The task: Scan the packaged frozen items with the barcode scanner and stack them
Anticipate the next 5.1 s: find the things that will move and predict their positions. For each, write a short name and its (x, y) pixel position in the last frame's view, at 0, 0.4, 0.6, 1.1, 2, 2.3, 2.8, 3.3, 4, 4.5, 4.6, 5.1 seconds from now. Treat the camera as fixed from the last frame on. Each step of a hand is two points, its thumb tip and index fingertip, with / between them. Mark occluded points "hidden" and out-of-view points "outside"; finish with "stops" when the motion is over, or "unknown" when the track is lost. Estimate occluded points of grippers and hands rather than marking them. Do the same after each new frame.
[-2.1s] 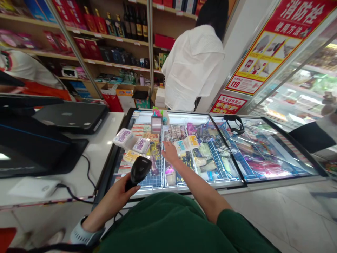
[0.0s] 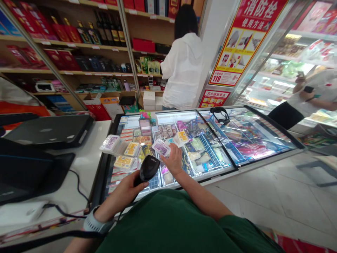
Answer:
black handheld barcode scanner: (148, 169) (149, 169) (150, 168) (142, 169) (122, 176) (111, 179) (110, 178) (128, 170) (151, 168) (152, 168) stops
clear pack with purple label: (161, 148) (162, 147) (162, 147) (172, 144) stops
clear pack with yellow label: (132, 149) (132, 149) (132, 149) (132, 149) (132, 149) (129, 149) (133, 148) (152, 150) (164, 147) stops
left hand: (150, 182)/(151, 175) (150, 182)/(152, 175) (152, 181)/(152, 174) (146, 179)/(146, 173) (127, 186)/(127, 182) (116, 190)/(117, 185) (115, 188)/(116, 183) (132, 181)/(132, 176) (153, 180)/(155, 172) (154, 181)/(155, 173) (155, 181)/(155, 173) (156, 179)/(155, 174)
right hand: (161, 155)/(169, 146) (162, 154)/(169, 145) (162, 155)/(169, 146) (171, 149)/(178, 144) (153, 150)/(150, 143) (139, 146)/(130, 142) (142, 151)/(137, 143) (155, 157)/(159, 147) (164, 153)/(171, 144) stops

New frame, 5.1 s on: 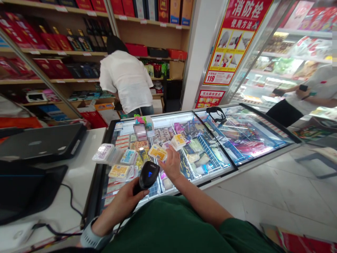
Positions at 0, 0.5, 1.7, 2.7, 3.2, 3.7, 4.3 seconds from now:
black handheld barcode scanner: (148, 176) (146, 177) (131, 182) (126, 183) (136, 177) (142, 177) (144, 177)
clear pack with yellow label: (157, 153) (163, 152) (167, 146) stops
clear pack with blue label: (128, 157) (128, 157) (128, 157) (133, 156) (148, 150) (153, 154) (153, 154)
left hand: (150, 190)/(150, 184) (149, 189)/(149, 182) (132, 197)/(135, 184) (125, 200)/(130, 186) (139, 192)/(141, 180) (146, 191)/(146, 184) (146, 190)/(147, 183)
right hand: (159, 159)/(165, 150) (164, 159)/(170, 151) (146, 156)/(142, 150) (138, 160)/(139, 149) (150, 157)/(156, 146) (155, 160)/(160, 150) (154, 161)/(160, 150)

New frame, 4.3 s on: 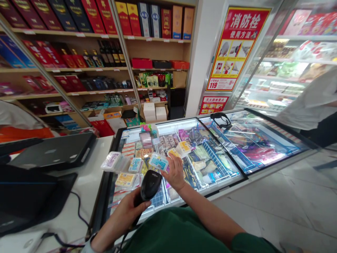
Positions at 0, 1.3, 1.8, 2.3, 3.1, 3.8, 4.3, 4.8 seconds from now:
black handheld barcode scanner: (150, 186) (148, 187) (146, 188) (139, 191) (96, 217) (114, 201) (145, 184) (149, 183)
clear pack with blue label: (158, 162) (175, 155) stops
clear pack with yellow label: (125, 180) (125, 180) (125, 180) (125, 180) (124, 180) (139, 173) (156, 166) (158, 167)
left hand: (152, 200)/(153, 192) (151, 202)/(152, 192) (148, 202)/(149, 192) (142, 205)/(143, 195) (102, 229)/(104, 220) (119, 213)/(121, 206) (148, 200)/(149, 193) (151, 199)/(150, 192)
right hand: (160, 169)/(165, 158) (175, 161)/(182, 155) (172, 160)/(181, 153) (157, 169)/(160, 161) (125, 189)/(132, 173) (142, 181)/(143, 167) (158, 174)/(162, 162) (160, 175)/(166, 163)

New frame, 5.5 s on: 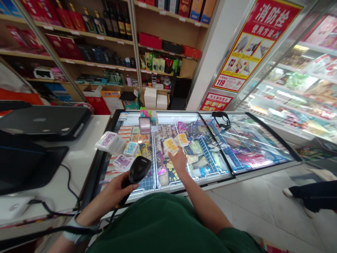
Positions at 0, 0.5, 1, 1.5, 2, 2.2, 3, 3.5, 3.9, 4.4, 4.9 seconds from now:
black handheld barcode scanner: (139, 170) (130, 174) (98, 187) (80, 197) (88, 191) (94, 187) (140, 170) (143, 170) (144, 170) (140, 169) (129, 172)
clear pack with purple label: (123, 162) (123, 162) (123, 162) (121, 163) (130, 160) (138, 157) (154, 152) (155, 152) (155, 152) (164, 146) (182, 139)
left hand: (141, 184)/(142, 177) (132, 187)/(135, 180) (103, 199)/(105, 192) (88, 208)/(92, 202) (95, 204)/(98, 197) (100, 199)/(103, 192) (143, 184)/(144, 179) (145, 186)/(146, 180) (145, 185)/(145, 180) (144, 183)/(143, 179) (134, 187)/(133, 180)
right hand: (170, 153)/(178, 147) (168, 151)/(178, 145) (140, 161)/(145, 153) (121, 172)/(129, 159) (131, 169)/(136, 156) (140, 165)/(144, 154) (157, 160)/(163, 150) (157, 160)/(163, 150) (157, 160)/(163, 150) (163, 154)/(171, 146) (181, 143)/(188, 141)

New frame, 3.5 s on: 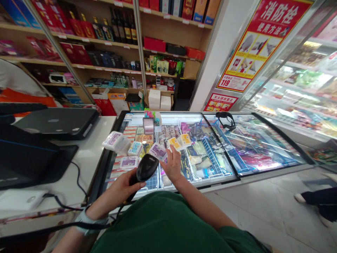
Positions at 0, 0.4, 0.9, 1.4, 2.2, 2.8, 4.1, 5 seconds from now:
black handheld barcode scanner: (146, 168) (147, 168) (143, 166) (133, 169) (96, 183) (95, 183) (136, 169) (132, 172)
clear pack with purple label: (158, 151) (158, 152) (167, 146) (185, 139) stops
clear pack with purple label: (129, 162) (129, 162) (129, 162) (129, 162) (129, 163) (131, 161) (147, 150) (174, 144)
left hand: (148, 183)/(149, 177) (148, 182)/(148, 177) (147, 180)/(146, 177) (137, 184)/(137, 177) (100, 193)/(103, 189) (101, 191)/(107, 185) (138, 183)/(139, 177) (135, 185)/(135, 177)
right hand: (160, 159)/(166, 150) (160, 159)/(166, 149) (166, 154)/(174, 146) (184, 143)/(191, 141) (138, 166)/(140, 153) (136, 167)/(139, 155) (151, 157)/(156, 145) (173, 148)/(182, 144)

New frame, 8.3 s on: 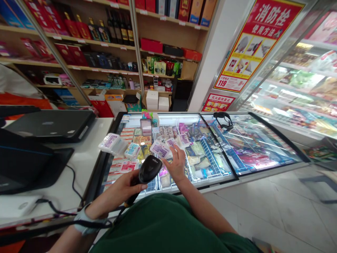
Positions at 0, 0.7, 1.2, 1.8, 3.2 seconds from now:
black handheld barcode scanner: (149, 170) (149, 168) (137, 169) (119, 174) (89, 187)
clear pack with purple label: (160, 149) (160, 149) (183, 140) stops
left hand: (152, 185)/(151, 180) (153, 182)/(152, 178) (140, 181)/(140, 179) (122, 184)/(123, 181) (93, 197)/(99, 194)
right hand: (162, 158)/(170, 148) (163, 158)/(170, 148) (182, 146)/(190, 142) (184, 144)/(193, 141) (137, 173)/(139, 159)

